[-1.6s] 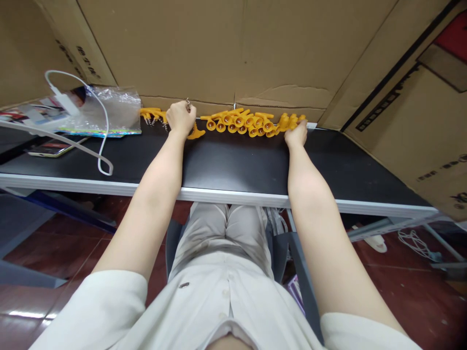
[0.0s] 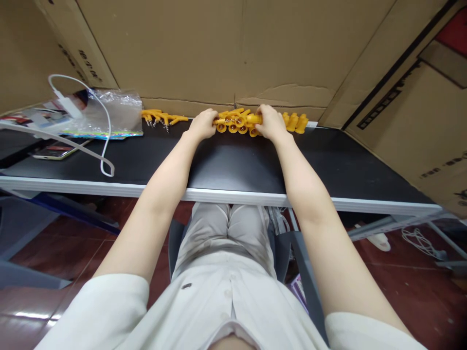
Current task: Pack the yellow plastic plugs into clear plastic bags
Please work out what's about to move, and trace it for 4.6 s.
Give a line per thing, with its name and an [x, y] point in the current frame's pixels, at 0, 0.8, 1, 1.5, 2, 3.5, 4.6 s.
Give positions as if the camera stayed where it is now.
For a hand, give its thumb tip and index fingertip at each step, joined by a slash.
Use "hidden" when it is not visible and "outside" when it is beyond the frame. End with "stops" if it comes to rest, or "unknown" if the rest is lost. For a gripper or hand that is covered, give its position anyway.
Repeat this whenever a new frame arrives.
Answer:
yellow plastic sleeve: [254, 120] [242, 121] [240, 121] [242, 118] stops
left hand: [214, 126]/[220, 120] [220, 126]/[222, 122] [220, 123]/[222, 112] [217, 125]/[219, 113] [218, 124]/[220, 111] [223, 122]/[223, 112] [225, 120]/[223, 111]
right hand: [253, 123]/[253, 114] [242, 126]/[242, 119] [240, 126]/[239, 119] [236, 124]/[239, 114] [238, 119]/[245, 114] [247, 99]/[244, 121] [245, 99]/[244, 121]

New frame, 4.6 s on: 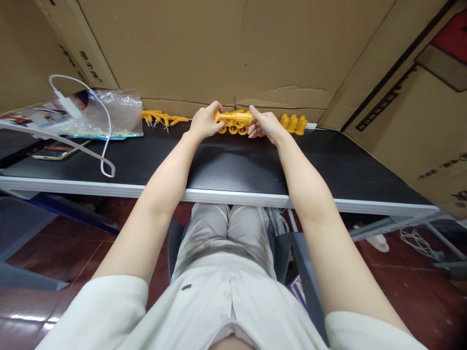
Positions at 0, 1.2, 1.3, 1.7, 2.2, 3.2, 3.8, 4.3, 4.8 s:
yellow T-handle corkscrew: [222, 117] [222, 117] [222, 117] [221, 115] [233, 114] [256, 112] stops
yellow plastic sleeve: [243, 118] [242, 117] [242, 117] [244, 114] [253, 116] [266, 119] stops
left hand: [225, 121]/[223, 112] [221, 123]/[222, 113] [221, 124]/[222, 113] [226, 122]/[225, 107] [220, 124]/[224, 110] [221, 126]/[226, 118] [223, 129]/[226, 124] [224, 131]/[227, 128] [206, 127]/[206, 119]
right hand: [245, 100]/[244, 122] [242, 109]/[245, 114] [241, 110]/[245, 115] [245, 103]/[248, 109] unknown

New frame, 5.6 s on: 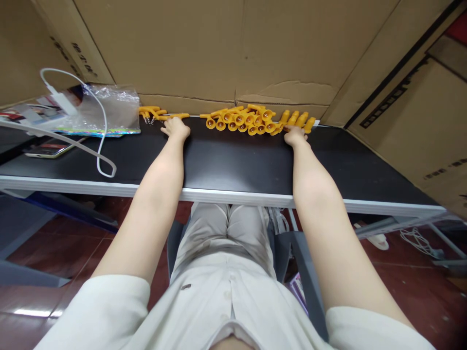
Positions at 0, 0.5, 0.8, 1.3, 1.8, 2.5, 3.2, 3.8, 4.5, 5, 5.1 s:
yellow T-handle corkscrew: [163, 116] [164, 115] [180, 112] [201, 137] [198, 119] [218, 115] [220, 118] [218, 113] stops
yellow plastic sleeve: hidden hidden hidden [292, 124] [295, 105] [239, 113] [236, 117] [241, 113] [243, 114] [241, 113] [240, 112]
left hand: [186, 129]/[183, 120] [165, 115]/[170, 111] [176, 99]/[179, 100] [203, 118]/[203, 121] [202, 106]/[204, 105] [221, 117]/[225, 114] [220, 119]/[224, 105] [214, 119]/[218, 106] [219, 119]/[220, 107] [223, 117]/[220, 107] [226, 115]/[221, 105]
right hand: [287, 137]/[284, 127] [287, 137]/[284, 127] [287, 136]/[284, 127] [288, 132]/[285, 126] [291, 113]/[293, 103] [241, 126]/[239, 112] [236, 129]/[236, 115] [241, 103]/[243, 111] [244, 93]/[240, 119] [238, 103]/[243, 112] [239, 99]/[243, 114]

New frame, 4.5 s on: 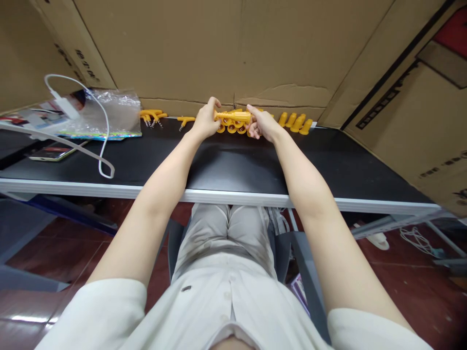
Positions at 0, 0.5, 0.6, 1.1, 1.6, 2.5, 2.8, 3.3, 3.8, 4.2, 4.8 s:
left hand: [218, 122]/[220, 110] [223, 120]/[219, 110] [225, 118]/[221, 108] [225, 119]/[221, 110] [226, 120]/[220, 110] [222, 119]/[218, 109] [223, 119]/[216, 109] [220, 115]/[214, 109] [221, 117]/[213, 108] [224, 121]/[216, 110] [225, 112]/[218, 106]
right hand: [243, 97]/[239, 122] [237, 106]/[242, 115] [237, 102]/[242, 117] [248, 89]/[241, 122] [241, 118]/[246, 112] [236, 108]/[243, 111] [234, 113]/[244, 113] [233, 101]/[243, 119] [231, 115]/[236, 108] [241, 113]/[234, 105] [233, 122]/[236, 117]

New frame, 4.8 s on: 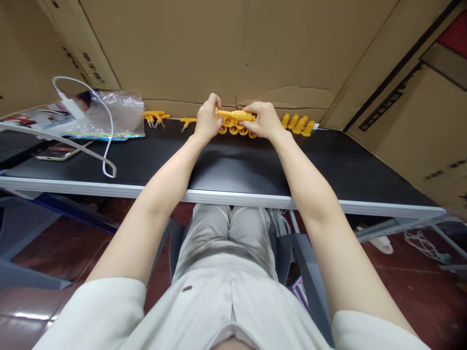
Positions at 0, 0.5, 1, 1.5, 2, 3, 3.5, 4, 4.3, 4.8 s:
yellow T-handle corkscrew: [221, 114] [219, 111] [222, 113] [222, 112] [223, 113] [226, 100] [262, 91] [256, 108] stops
yellow plastic sleeve: [243, 116] [244, 110] [244, 114] [244, 112] [245, 113] [252, 99] [273, 102] [253, 115] stops
left hand: [227, 113]/[221, 108] [226, 111]/[219, 107] [229, 113]/[222, 108] [228, 111]/[223, 106] [228, 115]/[225, 108] [233, 116]/[226, 92] [227, 121]/[230, 116] [229, 124]/[233, 118] [229, 125]/[232, 120] [231, 127]/[234, 125]
right hand: [235, 123]/[238, 119] [237, 116]/[237, 109] [235, 122]/[240, 119] [235, 119]/[238, 113] [240, 120]/[239, 118] [250, 89]/[253, 92] [260, 99]/[265, 92] [246, 127]/[245, 107] [244, 129]/[246, 107] [249, 117]/[249, 102]

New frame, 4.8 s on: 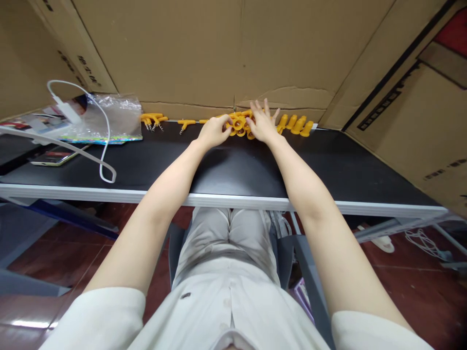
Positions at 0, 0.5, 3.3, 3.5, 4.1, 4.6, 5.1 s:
yellow T-handle corkscrew: [185, 123] [185, 123] [184, 125] [196, 134] [198, 137] [200, 139] [208, 143]
yellow plastic sleeve: [283, 121] hidden [248, 140] [247, 140] [248, 140] [247, 140] [243, 139]
left hand: [229, 129]/[233, 127] [230, 134]/[233, 136] [196, 141]/[193, 130] [203, 140]/[203, 132] unknown
right hand: [247, 119]/[248, 104] [279, 114]/[278, 109] [243, 150]/[242, 139] [243, 151]/[244, 139] [243, 149]/[247, 144] stops

